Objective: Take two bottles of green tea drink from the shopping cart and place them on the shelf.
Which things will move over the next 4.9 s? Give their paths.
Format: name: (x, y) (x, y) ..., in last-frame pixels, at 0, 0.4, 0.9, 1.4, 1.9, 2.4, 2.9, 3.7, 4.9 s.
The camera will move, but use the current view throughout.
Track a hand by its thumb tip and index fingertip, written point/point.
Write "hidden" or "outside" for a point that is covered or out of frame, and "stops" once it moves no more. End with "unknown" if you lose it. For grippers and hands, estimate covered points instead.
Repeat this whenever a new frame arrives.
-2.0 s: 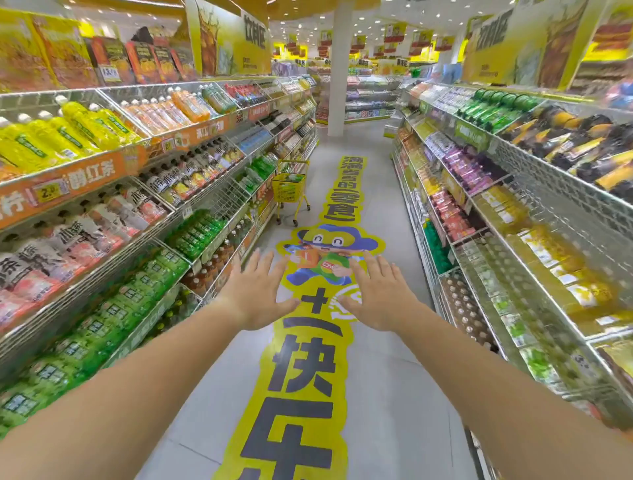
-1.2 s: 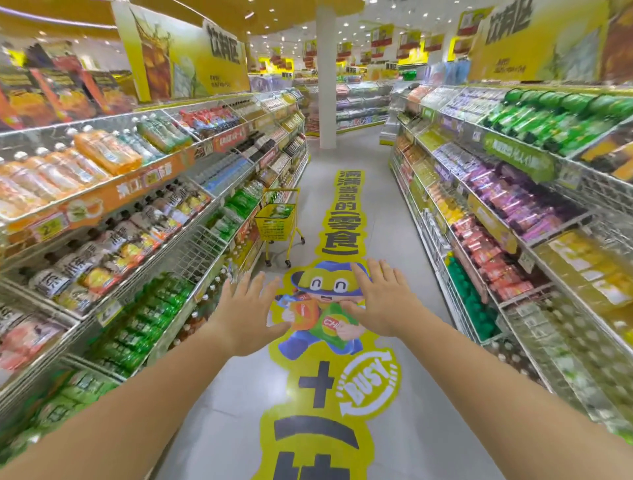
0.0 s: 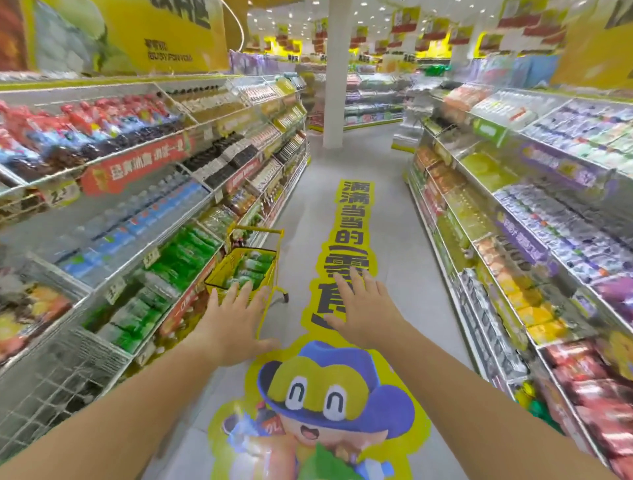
green tea bottle: hidden hidden hidden (239, 284) (239, 284) (237, 284) (239, 281) (218, 226) (135, 285)
green tea bottle: hidden hidden hidden (254, 264) (254, 264) (253, 266) (250, 261) (228, 209) (116, 248)
left hand: (282, 338)/(266, 280) (282, 247)/(264, 222) (256, 214)/(238, 201) (234, 225)/(214, 221) (248, 259)/(231, 261) (240, 279)/(238, 286) (243, 276)/(236, 284) (225, 223)/(219, 227) (143, 274)/(134, 292)
right hand: (325, 311)/(338, 271) (313, 230)/(318, 208) (280, 200)/(280, 187) (246, 213)/(239, 205) (252, 248)/(242, 244) (253, 268)/(251, 263) (251, 264)/(249, 265) (229, 214)/(224, 214) (127, 256)/(98, 254)

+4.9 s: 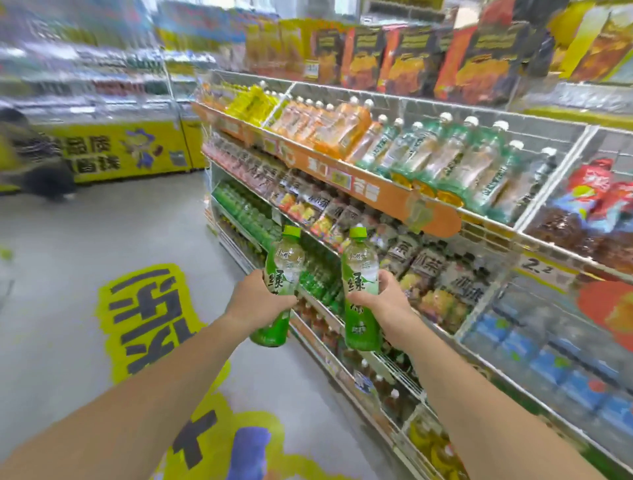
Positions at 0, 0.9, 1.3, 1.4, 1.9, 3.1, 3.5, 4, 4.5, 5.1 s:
green tea bottle: (279, 287) (252, 261) (306, 287) (318, 292) (366, 307) (379, 320) (376, 318) (376, 318) (376, 318) hidden
green tea bottle: (361, 289) (297, 276) (340, 316) (352, 321) (393, 330) (394, 334) (392, 333) (383, 321) (383, 321) hidden
left hand: (298, 299)/(282, 291) (256, 274)/(248, 272) (307, 301)/(303, 297) (320, 305)/(317, 300) (371, 317)/(365, 312) (377, 327)/(380, 322) (375, 330)/(377, 317) (345, 317)/(353, 296) (331, 293)/(347, 276) (393, 380)/(434, 338)
right hand: (347, 298)/(361, 278) (289, 281)/(297, 273) (331, 317)/(341, 315) (343, 320)/(354, 320) (387, 330)/(392, 328) (389, 334)/(396, 329) (386, 334)/(397, 333) (360, 324)/(380, 319) (343, 318)/(374, 316) (408, 424)/(480, 438)

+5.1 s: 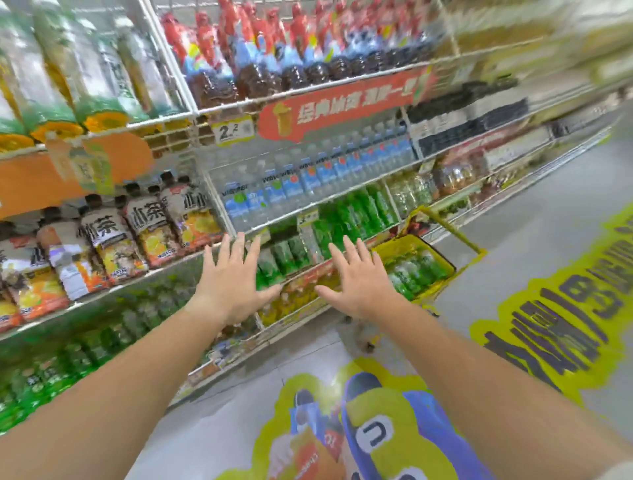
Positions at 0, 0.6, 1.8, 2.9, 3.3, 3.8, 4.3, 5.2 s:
green tea bottle: hidden hidden (429, 234) (395, 289) (400, 277) (409, 234) (419, 181) (280, 321)
green tea bottle: hidden hidden (448, 223) (430, 263) (429, 256) (437, 214) (439, 154) (285, 249)
left hand: (284, 282)/(257, 233) (468, 238)/(449, 188) (433, 224)/(402, 217) (404, 284)/(392, 290) (407, 273)/(401, 278) (418, 227)/(403, 236) (427, 179)/(413, 185) (299, 305)/(276, 320)
right hand: (316, 285)/(332, 241) (507, 242)/(521, 209) (444, 225)/(436, 209) (428, 266)/(432, 257) (430, 260)/(430, 252) (435, 220)/(434, 209) (433, 163)/(434, 148) (288, 260)/(269, 240)

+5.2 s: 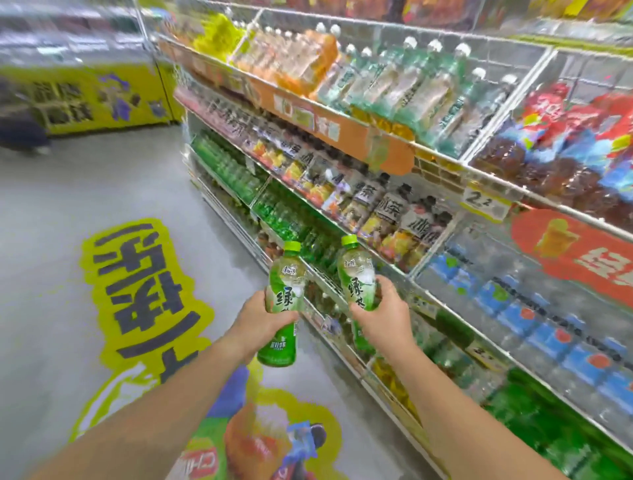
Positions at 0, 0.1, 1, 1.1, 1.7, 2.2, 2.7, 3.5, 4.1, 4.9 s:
green tea bottle: (283, 304) (268, 294) (276, 235) (279, 239) (338, 270) (363, 279) (375, 288) (380, 292) stops
green tea bottle: (359, 295) (339, 282) (317, 244) (319, 251) (364, 298) (383, 297) (392, 303) stops
left hand: (299, 318)/(290, 306) (281, 306)/(272, 296) (281, 243)/(279, 238) (282, 244)/(281, 243) (340, 274)/(336, 271) (366, 284)/(360, 278) (378, 292)/(374, 287) (378, 298)/(378, 282) (358, 300)/(364, 286) (313, 304)/(330, 288)
right hand: (351, 303)/(365, 279) (331, 293)/(346, 268) (311, 247)/(322, 238) (313, 254)/(325, 246) (357, 299)/(371, 298) (377, 294)/(384, 299) (386, 299)/(395, 300) (383, 300)/(391, 301) (364, 303)/(379, 302) (324, 316)/(349, 322)

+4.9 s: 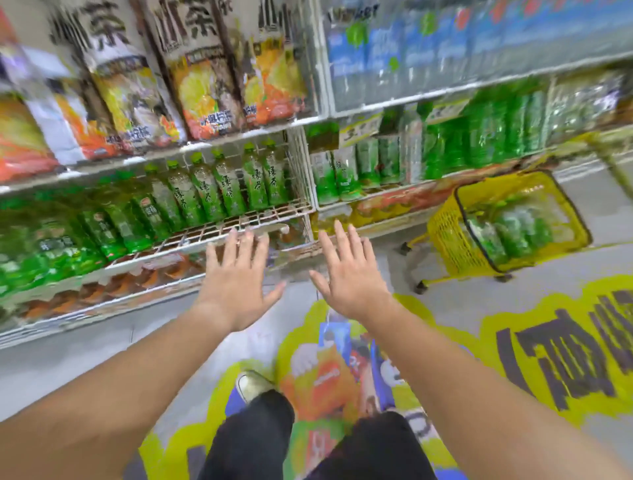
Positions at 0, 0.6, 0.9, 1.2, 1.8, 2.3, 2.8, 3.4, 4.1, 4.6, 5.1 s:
green tea bottle: hidden hidden hidden hidden (518, 227) (518, 227) (513, 229) (514, 225) (610, 172) outside outside
green tea bottle: hidden hidden hidden hidden (548, 215) (548, 215) (539, 215) (536, 214) (630, 162) outside outside
left hand: (285, 284)/(259, 241) outside outside outside outside (570, 218)/(539, 197) (525, 231)/(498, 232) (522, 230)/(511, 232) (620, 178)/(597, 188) outside outside
right hand: (312, 273)/(327, 240) outside outside outside outside (582, 213)/(574, 193) (526, 225)/(527, 219) (536, 211)/(526, 215) outside/(618, 164) outside outside

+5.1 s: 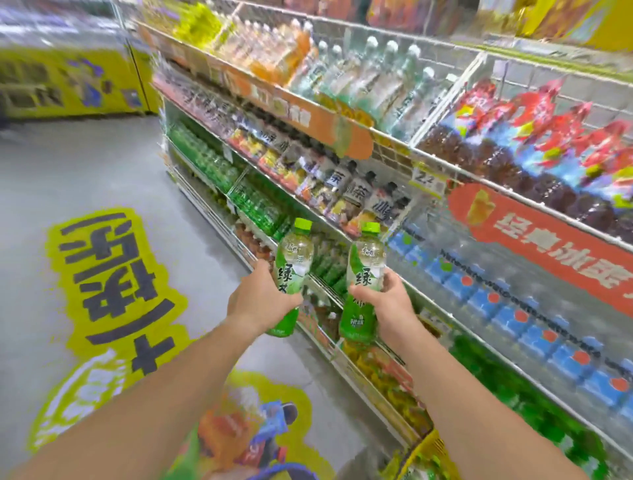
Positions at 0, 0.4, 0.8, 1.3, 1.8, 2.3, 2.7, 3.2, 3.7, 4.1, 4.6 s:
green tea bottle: (291, 278) (230, 217) (226, 188) (240, 194) (279, 222) (304, 235) (307, 240) (309, 240) (307, 240) (297, 230) (297, 230)
green tea bottle: (363, 283) (288, 223) (267, 202) (268, 215) (301, 242) (316, 249) (319, 251) (321, 250) (319, 250) (310, 242) (310, 242)
left hand: (301, 295)/(276, 277) (242, 232)/(222, 218) (233, 203)/(220, 196) (239, 210)/(236, 200) (282, 234)/(279, 229) (308, 245)/(302, 240) (311, 249)/(306, 242) (309, 252)/(309, 237) (306, 252)/(308, 237) (291, 250)/(298, 236) (256, 235)/(272, 222)
right hand: (349, 294)/(364, 278) (278, 231)/(291, 219) (260, 210)/(268, 201) (259, 219)/(271, 220) (295, 244)/(303, 247) (314, 248)/(320, 251) (316, 250)/(323, 251) (320, 248)/(324, 254) (314, 253)/(324, 258) (297, 255)/(314, 252) (266, 244)/(290, 243)

